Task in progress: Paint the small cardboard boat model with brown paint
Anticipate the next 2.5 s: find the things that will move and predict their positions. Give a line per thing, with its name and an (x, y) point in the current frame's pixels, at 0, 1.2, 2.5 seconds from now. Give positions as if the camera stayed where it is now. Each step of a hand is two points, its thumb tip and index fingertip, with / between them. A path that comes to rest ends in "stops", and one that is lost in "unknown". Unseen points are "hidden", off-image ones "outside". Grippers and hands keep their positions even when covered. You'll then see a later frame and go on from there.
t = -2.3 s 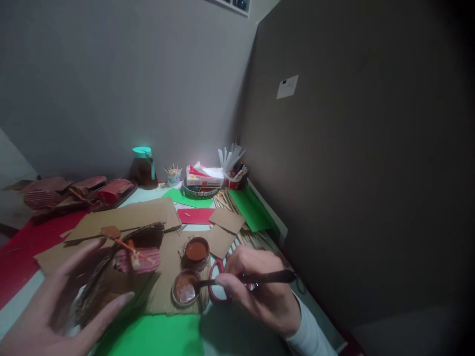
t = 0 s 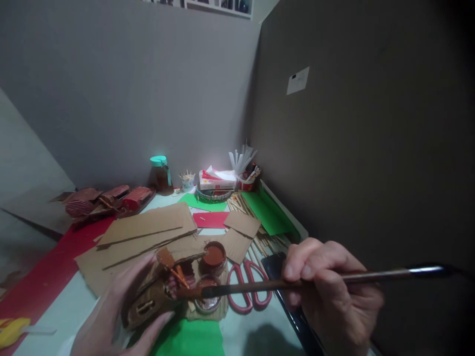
right hand: (318, 261)/(305, 283) (323, 264)/(310, 286) (340, 260)/(318, 284)

